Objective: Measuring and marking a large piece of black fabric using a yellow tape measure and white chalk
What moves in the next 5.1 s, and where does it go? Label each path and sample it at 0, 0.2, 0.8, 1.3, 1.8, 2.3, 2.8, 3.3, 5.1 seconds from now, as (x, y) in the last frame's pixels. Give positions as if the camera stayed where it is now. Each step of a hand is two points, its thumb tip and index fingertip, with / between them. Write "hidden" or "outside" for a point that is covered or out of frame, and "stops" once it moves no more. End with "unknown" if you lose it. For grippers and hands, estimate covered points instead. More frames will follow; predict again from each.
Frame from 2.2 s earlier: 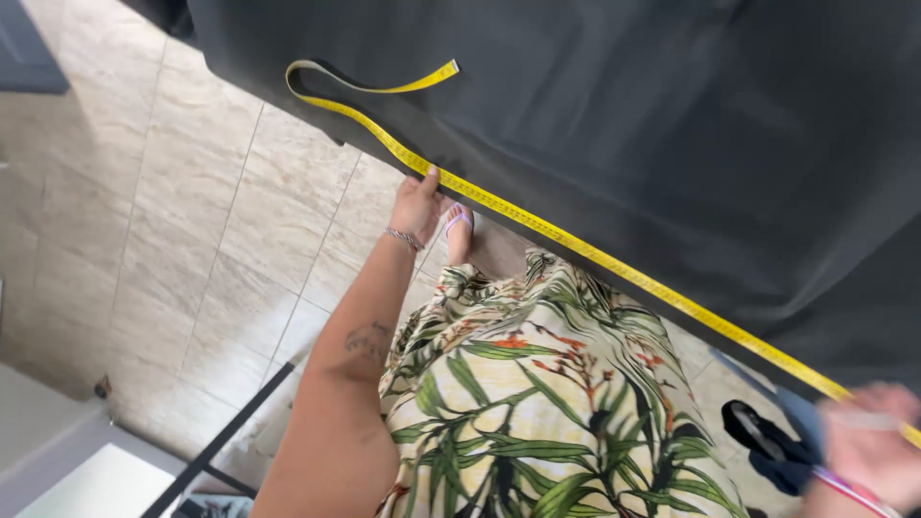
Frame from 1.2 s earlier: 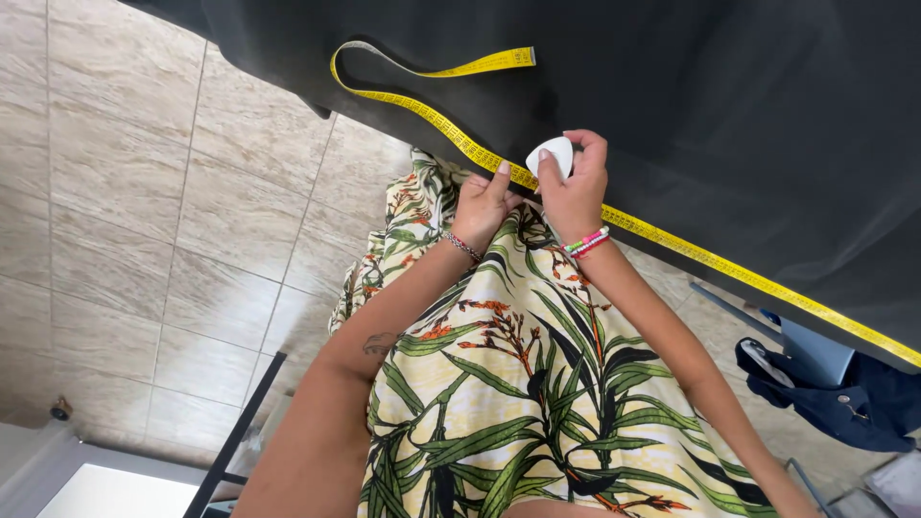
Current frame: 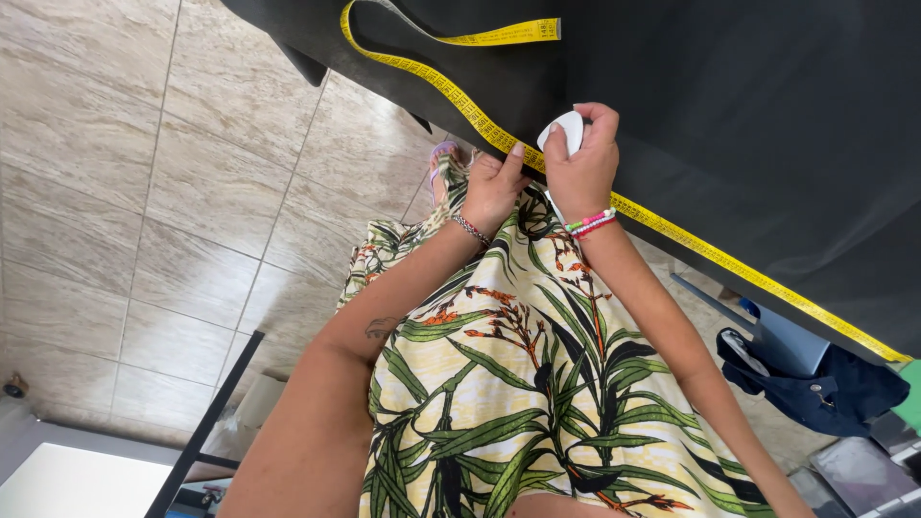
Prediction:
yellow tape measure: (626, 207) (629, 208) (631, 211) (640, 218) (634, 220) (631, 223) (640, 227) (591, 214) (683, 328)
white tailor's chalk: (563, 132) (560, 135) (558, 143) (566, 132) (561, 133) (558, 144) (566, 138) (642, 213) (832, 411)
left hand: (518, 149)/(525, 147) (519, 147)/(528, 145) (524, 149)/(530, 145) (525, 151)/(531, 147) (524, 148)/(539, 157) (525, 149)/(533, 173) (526, 151)/(519, 184) (500, 172)/(506, 177) (414, 206)/(403, 211)
right hand: (559, 127)/(580, 110) (556, 131)/(575, 113) (555, 138)/(572, 119) (562, 129)/(581, 110) (557, 131)/(576, 111) (556, 136)/(575, 117) (561, 134)/(580, 116) (654, 206)/(663, 195) (868, 409)/(874, 415)

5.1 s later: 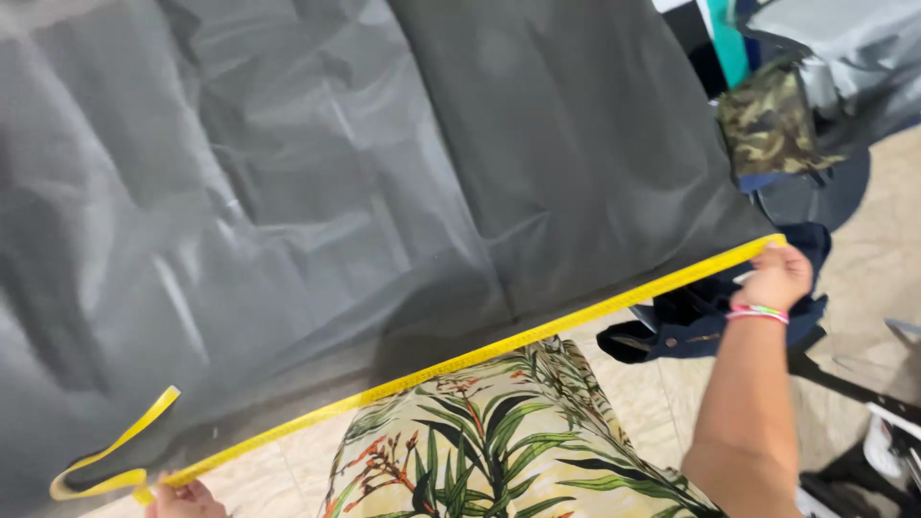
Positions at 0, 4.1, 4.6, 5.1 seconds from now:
yellow tape measure: (417, 378) (315, 194) (315, 191) (261, 198)
left hand: (142, 481)/(131, 492) (89, 277)/(87, 284) (128, 263)/(92, 273) (128, 255)/(91, 268)

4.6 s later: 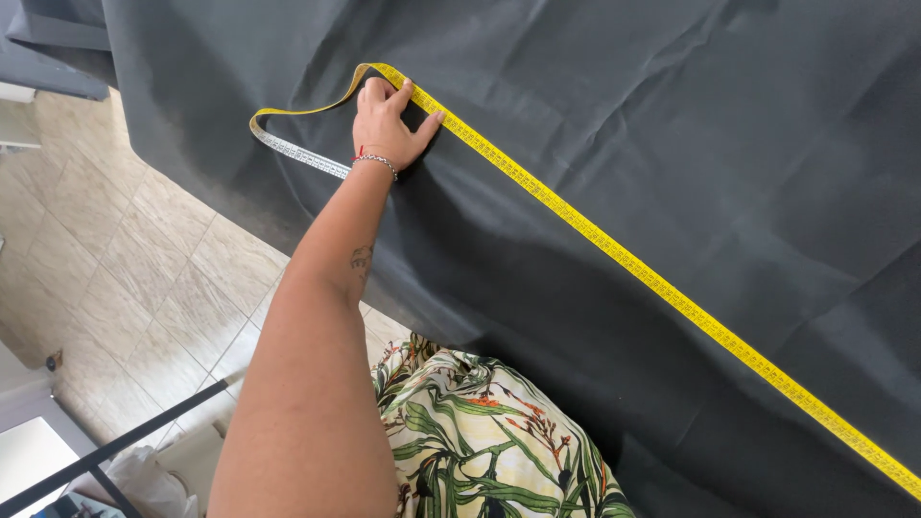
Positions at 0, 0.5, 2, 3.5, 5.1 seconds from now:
yellow tape measure: (612, 249) (578, 217) (608, 212) (639, 234) outside
large black fabric: (604, 158) (604, 158) (604, 158) (604, 158) (369, 121)
left hand: (441, 114)/(412, 85) (451, 114)/(420, 88) (483, 119)/(456, 90) (496, 125)/(464, 91) outside

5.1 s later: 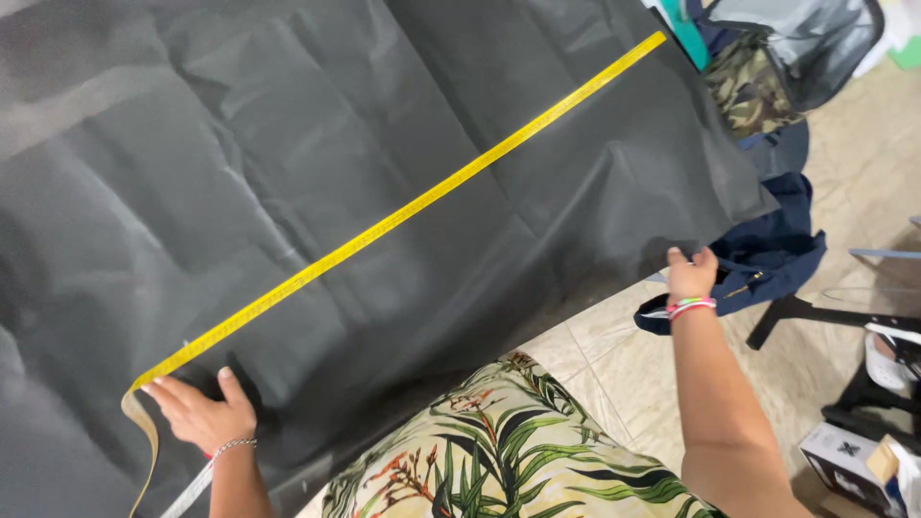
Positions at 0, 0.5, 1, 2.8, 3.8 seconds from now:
large black fabric: (331, 180) (327, 205) (320, 242) (346, 159) (486, 138)
left hand: (227, 373)/(158, 377) (146, 415)/(157, 435) (135, 422)/(149, 413) (160, 385)/(105, 429) (371, 290)/(364, 312)

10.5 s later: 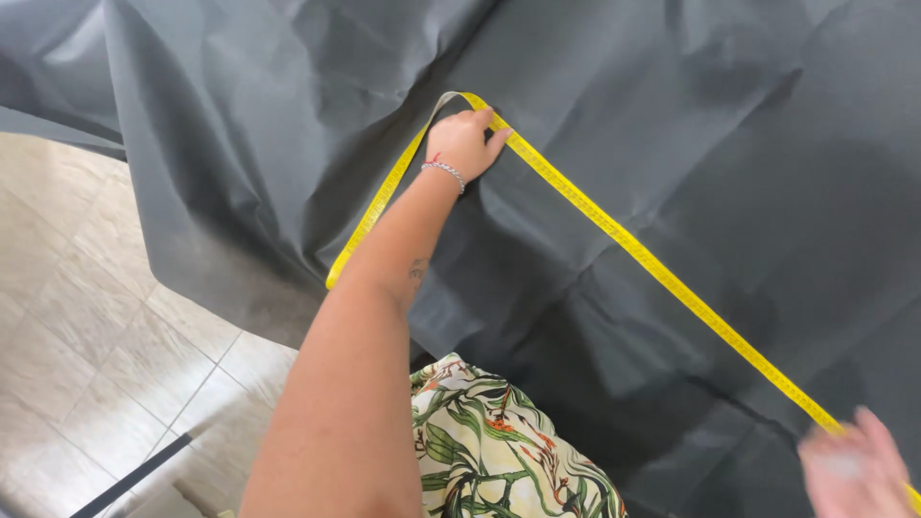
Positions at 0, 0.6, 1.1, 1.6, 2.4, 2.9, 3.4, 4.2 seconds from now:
yellow tape measure: (626, 240) (636, 233) (625, 220) (619, 210) (624, 211) (624, 210) (627, 215) (628, 217)
white tailor's chalk: (845, 465) (568, 121) (564, 115) (558, 122) (571, 121) (567, 120) (565, 122) (575, 121)
left hand: (507, 132)/(491, 115) (526, 138)/(510, 118) (531, 135)/(513, 115) (541, 131)/(522, 114) (555, 132)/(534, 112) stops
right hand: (833, 434)/(818, 379) (565, 113)/(575, 113) (559, 110)/(571, 109) (549, 117)/(563, 101) (567, 119)/(580, 99) (561, 117)/(572, 99) (560, 119)/(565, 101) (571, 115)/(578, 97)

